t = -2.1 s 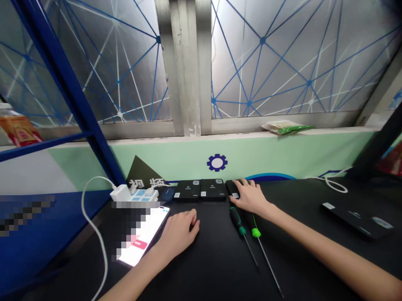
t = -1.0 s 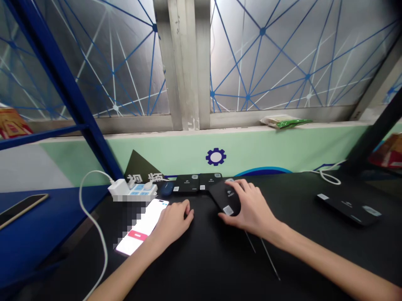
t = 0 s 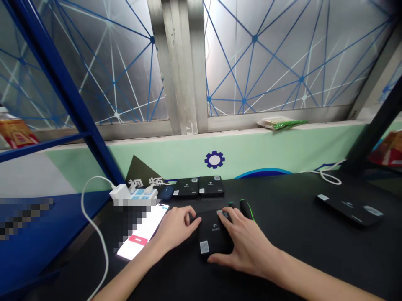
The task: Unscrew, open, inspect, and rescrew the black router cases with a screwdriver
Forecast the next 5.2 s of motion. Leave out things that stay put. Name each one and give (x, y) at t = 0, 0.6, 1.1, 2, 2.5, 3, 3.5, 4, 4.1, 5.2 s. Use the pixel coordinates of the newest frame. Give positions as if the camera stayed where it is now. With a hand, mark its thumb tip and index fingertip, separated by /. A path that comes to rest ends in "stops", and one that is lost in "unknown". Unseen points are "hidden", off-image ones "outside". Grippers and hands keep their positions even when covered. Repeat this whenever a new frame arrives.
black router case: (215, 232) (215, 229) (214, 225) (210, 214) (211, 220) stops
lime green and black screwdriver: (249, 215) (249, 215) (249, 215) (249, 215) (249, 215) (249, 215) (249, 215) (255, 224) (254, 225) (222, 185)
left hand: (200, 218)/(195, 220) (206, 223)/(199, 217) (205, 220)/(198, 219) (200, 207)/(202, 212) (207, 233)/(209, 209) (206, 244)/(208, 208) (206, 222)/(207, 207) (206, 221)/(207, 206) (206, 222)/(206, 206) (206, 221)/(203, 203)
right hand: (210, 258)/(217, 216) (223, 246)/(217, 208) (221, 245)/(215, 204) (227, 217)/(221, 205) (228, 239)/(225, 226) (226, 236)/(225, 227) (245, 210)/(255, 215) (246, 226)/(264, 233) (248, 223)/(262, 232) (222, 186)/(219, 188)

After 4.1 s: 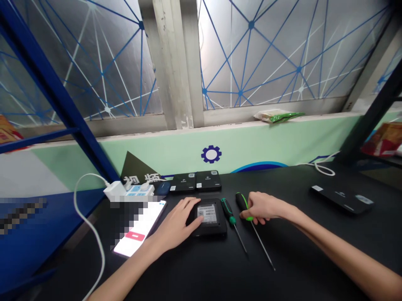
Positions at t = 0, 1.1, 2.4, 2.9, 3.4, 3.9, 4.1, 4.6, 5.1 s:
lime green and black screwdriver: (249, 218) (217, 179) (212, 179) (213, 181) (213, 181) (216, 183) (217, 183) (216, 184) (213, 186)
right hand: (244, 216)/(258, 224) (218, 180)/(215, 183) (210, 195)/(213, 195) (211, 194)/(216, 197) (211, 195)/(215, 197) (212, 197)/(218, 199) (212, 196)/(217, 199) (212, 196)/(215, 200) (212, 197)/(211, 201)

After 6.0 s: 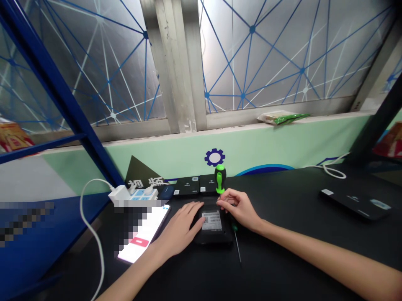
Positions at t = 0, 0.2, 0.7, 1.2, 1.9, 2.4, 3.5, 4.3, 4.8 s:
lime green and black screwdriver: (220, 191) (221, 191) (220, 189) (221, 192) (220, 189) (219, 192) (219, 189) (226, 187) (235, 188)
right hand: (217, 203)/(221, 203) (217, 202)/(220, 203) (219, 201)/(216, 201) (217, 203)/(219, 203) (220, 200)/(218, 201) (217, 202)/(219, 203) (219, 199)/(219, 202) (223, 197)/(219, 198) (226, 192)/(222, 197)

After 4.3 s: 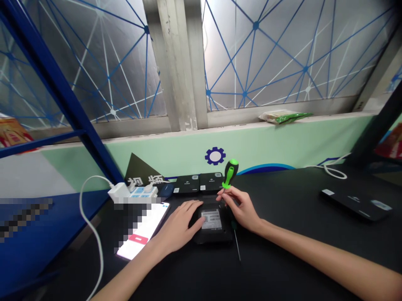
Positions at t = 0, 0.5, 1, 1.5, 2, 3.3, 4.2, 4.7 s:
black router case: (212, 222) (213, 226) (212, 225) (212, 226) (210, 239) (211, 232) stops
lime green and black screwdriver: (226, 186) (236, 187) (240, 206) (241, 205) (240, 198) (245, 190) (217, 191) (219, 198)
left hand: (204, 218)/(205, 204) (204, 221)/(205, 204) (205, 221)/(207, 202) (205, 221)/(210, 204) (203, 219)/(202, 209) (197, 215)/(197, 215) stops
right hand: (223, 195)/(219, 197) (226, 191)/(222, 195) (226, 195)/(223, 212) (227, 194)/(221, 210) (231, 184)/(223, 200) (232, 182)/(236, 200) (203, 191)/(217, 203) (221, 212)/(222, 205)

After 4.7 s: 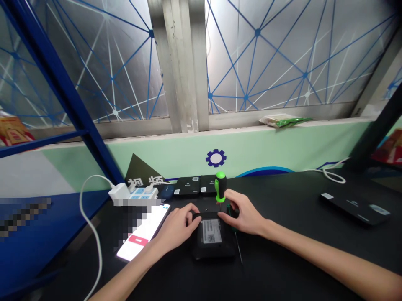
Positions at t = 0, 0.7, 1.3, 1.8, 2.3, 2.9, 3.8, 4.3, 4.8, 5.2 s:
lime green and black screwdriver: (220, 200) (223, 198) (224, 197) (225, 197) (224, 198) (224, 197) (223, 195) (224, 198) (226, 194) (224, 194)
right hand: (223, 214)/(224, 207) (235, 215)/(228, 213) (220, 208)/(224, 212) (223, 207)/(221, 214) (220, 209)/(223, 208) (224, 206)/(222, 211) (222, 205)/(221, 209) (219, 210)/(225, 209) (220, 206)/(222, 208) (222, 205)/(224, 206)

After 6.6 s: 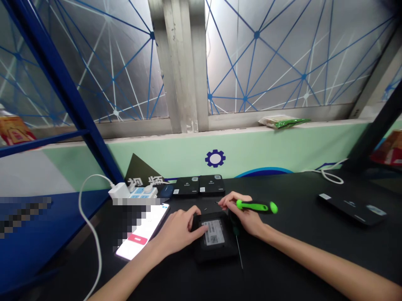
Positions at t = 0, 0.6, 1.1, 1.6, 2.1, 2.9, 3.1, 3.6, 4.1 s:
black router case: (214, 234) (214, 234) (214, 234) (212, 244) (210, 251) (210, 233) stops
lime green and black screwdriver: (240, 205) (238, 212) (239, 210) (243, 202) (243, 201) (240, 191) (232, 192) (222, 198) (219, 200)
left hand: (207, 227)/(200, 220) (206, 225)/(208, 211) (207, 224)/(208, 212) (205, 225)/(190, 227) (204, 230)/(205, 223) (200, 215)/(198, 213) (197, 214)/(198, 213) stops
right hand: (226, 201)/(225, 210) (225, 205)/(224, 222) (224, 204)/(225, 220) (236, 188)/(229, 208) (237, 186)/(229, 206) (224, 183)/(231, 208) (214, 184)/(227, 208) (206, 192)/(221, 214) (213, 215)/(222, 211)

